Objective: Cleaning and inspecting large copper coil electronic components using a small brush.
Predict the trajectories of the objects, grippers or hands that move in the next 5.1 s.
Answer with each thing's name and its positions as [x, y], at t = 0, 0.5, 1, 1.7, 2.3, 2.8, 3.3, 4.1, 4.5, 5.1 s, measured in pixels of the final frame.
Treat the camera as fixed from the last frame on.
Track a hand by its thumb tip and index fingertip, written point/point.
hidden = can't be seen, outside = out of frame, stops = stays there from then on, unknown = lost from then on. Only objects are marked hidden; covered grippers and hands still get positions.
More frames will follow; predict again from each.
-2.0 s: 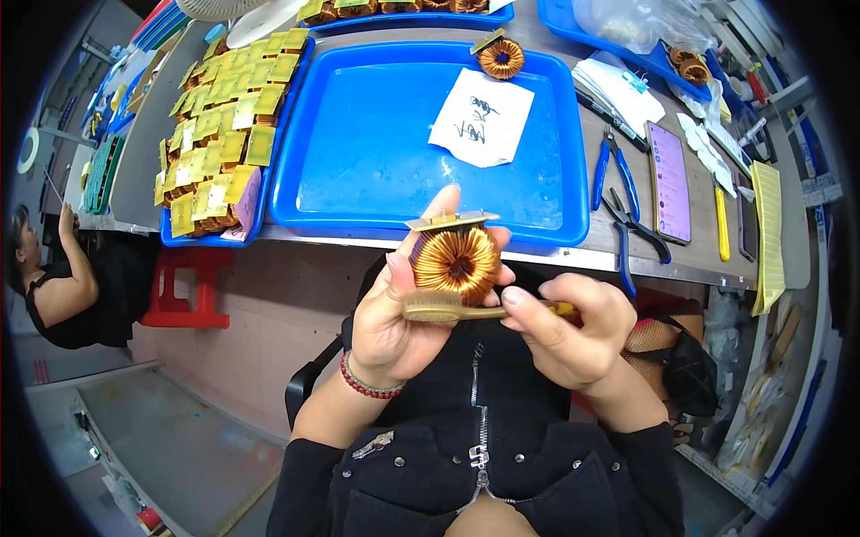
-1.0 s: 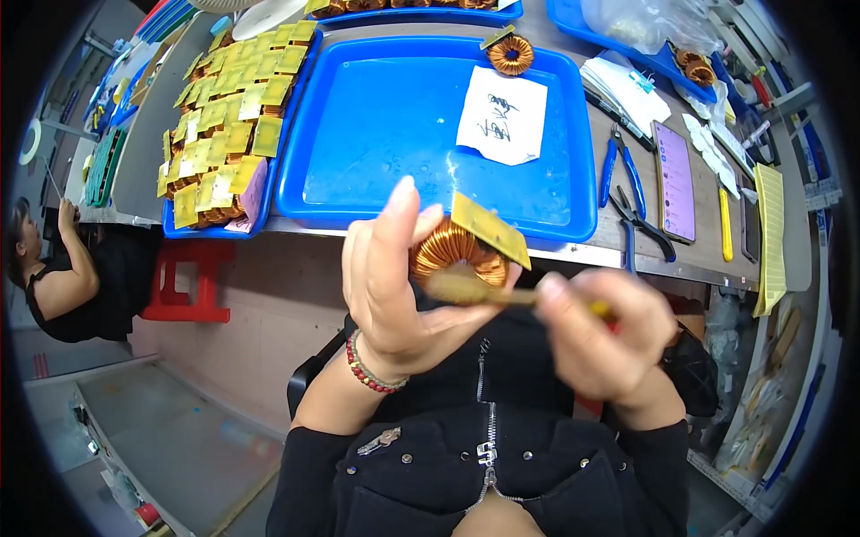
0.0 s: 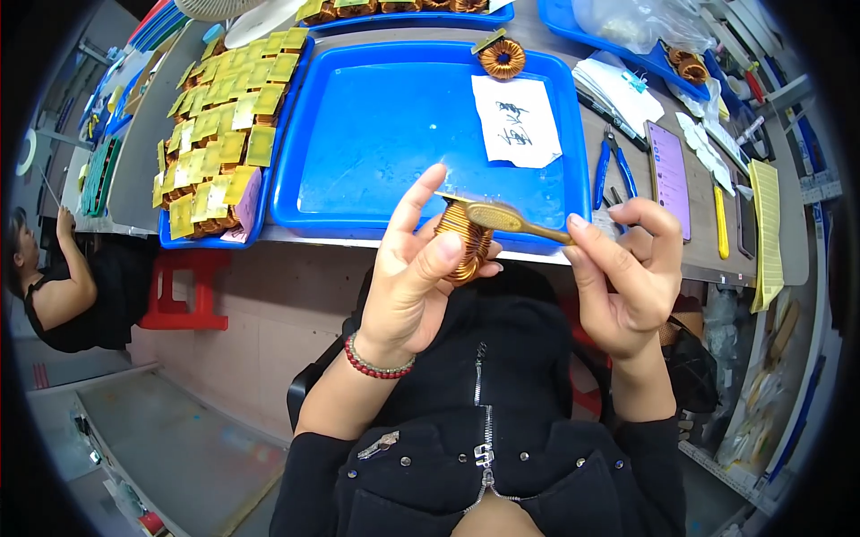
copper coil with yellow base plate: [461, 239] [451, 228] [441, 230] [434, 224] [173, 273] [178, 220] [170, 218] stops
copper coil with yellow base plate: [501, 56] [501, 56] [501, 56] [501, 56] [500, 52] [485, 29] [383, 190] [444, 287] [470, 301] [458, 275]
small yellow-handled brush: [544, 232] [585, 198] [614, 179] [579, 187] [479, 38] [511, 3] [388, 247] [521, 282] [568, 312] [521, 354]
left hand: [460, 238]/[440, 171] [422, 218]/[436, 172] [371, 204]/[449, 164] [386, 201]/[415, 155] [150, 290]/[159, 243] [182, 239]/[169, 199] [335, 293]/[273, 188] [452, 358]/[402, 201] [418, 306]/[459, 215] [452, 319]/[435, 199]
right hand: [584, 246]/[585, 222] [610, 226]/[610, 197] [625, 210]/[633, 185] [601, 210]/[599, 187] [488, 68]/[513, 25] [478, 50]/outside [406, 250]/[373, 111] [584, 249]/[575, 227] [476, 374]/[497, 216] [476, 320]/[505, 226]

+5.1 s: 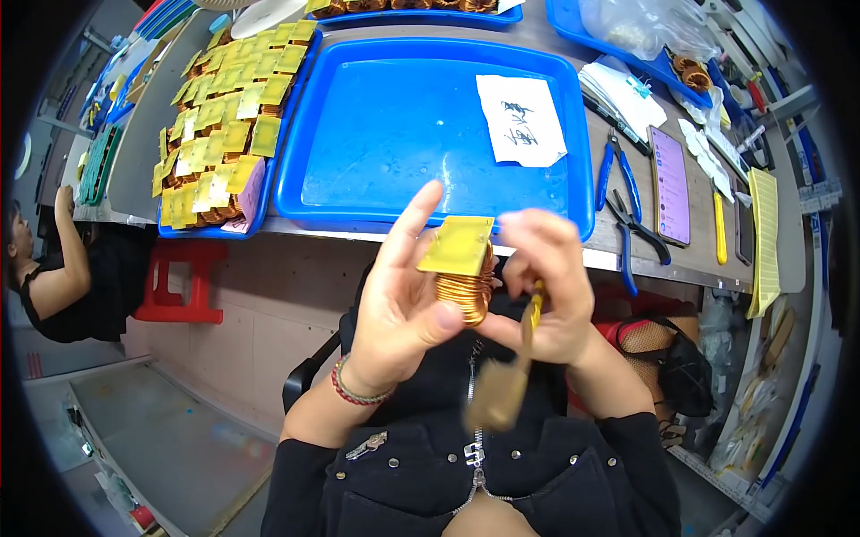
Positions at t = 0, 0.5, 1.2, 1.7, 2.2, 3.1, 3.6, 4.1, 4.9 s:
copper coil with yellow base plate: [462, 271] [435, 261] [436, 243] [424, 235] [429, 237] [463, 240] [469, 243] [467, 243] [425, 241]
small yellow-handled brush: [523, 352] [582, 237] [482, 388] [469, 391] [466, 394] [599, 197] [577, 223] [489, 374] [537, 195]
left hand: [457, 314]/[439, 195] [382, 255]/[437, 187] [376, 251]/[432, 173] [375, 236]/[419, 167] [363, 216]/[432, 168] [397, 219]/[460, 177] [406, 224]/[466, 181] [403, 227]/[455, 177] [361, 227]/[420, 178]
right hand: [478, 318]/[510, 223] [585, 273]/[594, 255] [488, 392]/[492, 361] [480, 397]/[500, 375] [488, 395]/[495, 360] [610, 216]/[621, 198] [588, 250]/[598, 226] [510, 339]/[518, 293] [560, 215]/[562, 187]

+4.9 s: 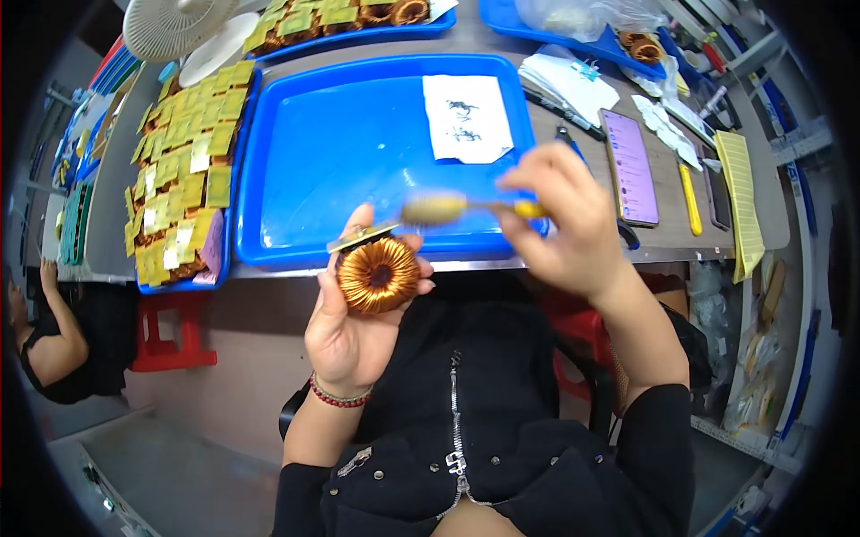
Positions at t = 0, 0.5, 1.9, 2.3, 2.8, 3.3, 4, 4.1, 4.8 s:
copper coil with yellow base plate: [375, 271] [375, 264] [358, 246] [344, 253] [331, 230] [363, 272] [389, 307] [388, 299] [382, 292]
small yellow-handled brush: [481, 207] [448, 165] outside outside outside [523, 187] [533, 263] [451, 433] [363, 471]
white paper note with handwriting: [466, 118] [464, 114] outside outside hidden hidden hidden hidden hidden
left hand: [310, 268]/[363, 209] [312, 260]/[366, 206] [304, 238]/[352, 193] [287, 247]/[345, 200] [272, 230]/[333, 175] [384, 299]/[307, 208] [434, 312]/[267, 240] [436, 302]/[267, 251] [436, 290]/[272, 284]
right hand: [509, 223]/[505, 195] [486, 174]/[467, 131] outside outside [466, 1]/outside [557, 210]/[545, 175] [546, 298]/[547, 265] [480, 417]/[477, 382] [381, 478]/[370, 455]

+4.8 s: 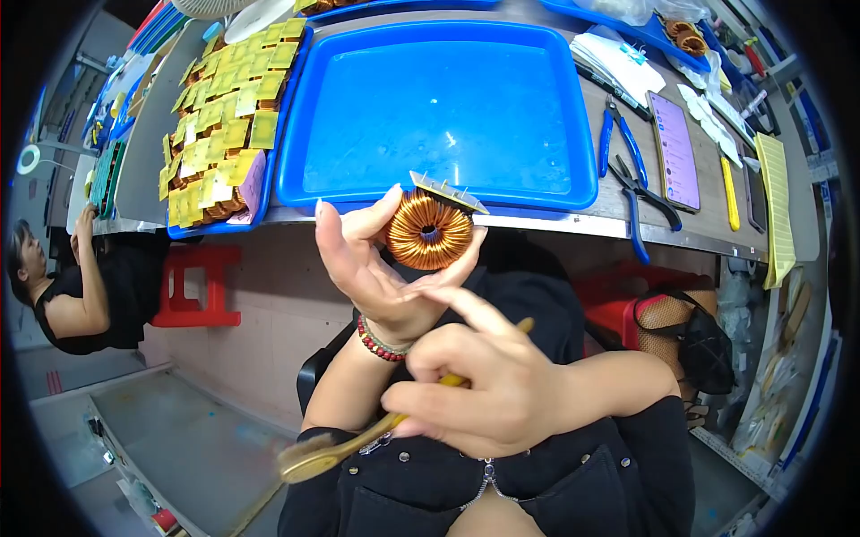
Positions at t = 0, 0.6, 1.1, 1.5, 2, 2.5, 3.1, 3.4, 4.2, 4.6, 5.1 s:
copper coil with yellow base plate: [431, 227] [442, 236] [428, 233] [430, 225] [439, 234] [447, 234] [444, 234] [431, 228] [440, 205] [440, 199] [450, 214]
small yellow-handled brush: [387, 423] [367, 401] [388, 396] [419, 432] [501, 284] [508, 314] [586, 162] [606, 197] [594, 213] [615, 196] [598, 181]
left hand: [483, 238]/[318, 201] [486, 242]/[332, 240] [479, 231]/[295, 241] [479, 242]/[304, 181] [477, 255]/[315, 194] [482, 245]/[334, 187] [486, 249]/[328, 180] [477, 243]/[340, 180] [453, 222]/[373, 147] [375, 187]/[434, 155] [414, 199]/[440, 154]
right hand: [405, 434]/[398, 404] [379, 419]/[380, 385] [400, 407]/[402, 377] [444, 423]/[436, 390] [568, 256]/[562, 229] [545, 302]/[541, 274] [611, 200]/[615, 166] [622, 230]/[630, 203] [608, 227]/[608, 205] [625, 221]/[628, 193] [616, 203]/[617, 178]

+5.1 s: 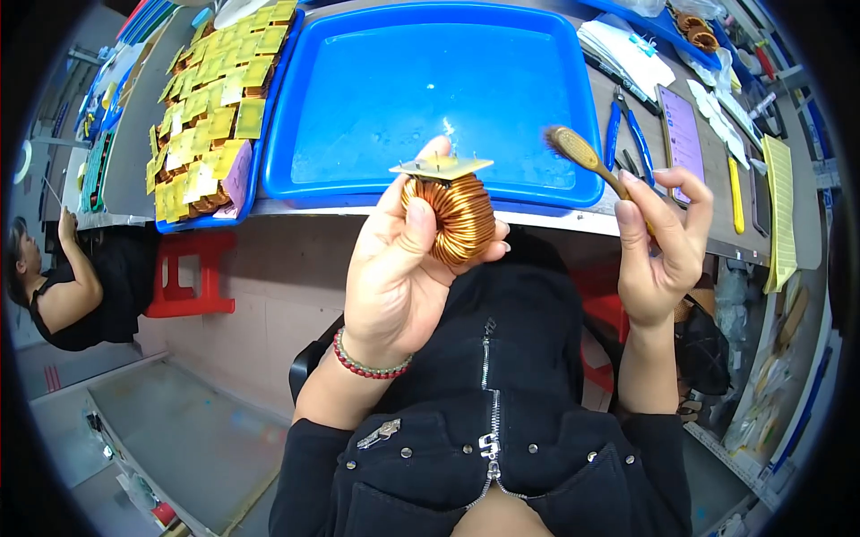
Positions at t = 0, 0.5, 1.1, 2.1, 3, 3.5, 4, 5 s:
copper coil with yellow base plate: [449, 211] [425, 201] [413, 209] [352, 250] [135, 258] [151, 205] [166, 206] [170, 223]
small yellow-handled brush: [609, 179] [512, 274] [597, 182] [468, 200] [621, 112] stops
left hand: [409, 195]/[439, 143] [358, 186]/[431, 143] [338, 182]/[434, 132] [416, 249]/[203, 212] [151, 257]/[122, 240] [163, 226]/[145, 183] [167, 229]/[143, 193] [173, 231]/[146, 232]
right hand: [626, 204]/[629, 178] [561, 260]/[559, 235] [621, 207]/[625, 173] [545, 215]/[517, 188] [675, 149]/[683, 104] [739, 215]/[752, 191] [733, 232]/[749, 215] [716, 218]/[718, 217]

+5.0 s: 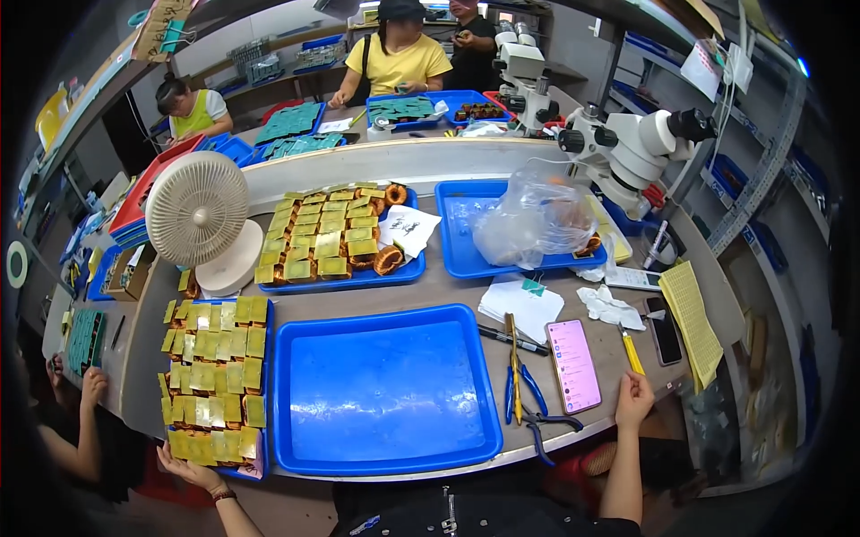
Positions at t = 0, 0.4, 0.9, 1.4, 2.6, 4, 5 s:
right hand: [626, 377]/[627, 374] [627, 377]/[629, 375] [625, 375]/[626, 374] [660, 393]/[578, 340] [382, 470]/[378, 444] [401, 260]/[426, 174] [407, 443]/[405, 426]

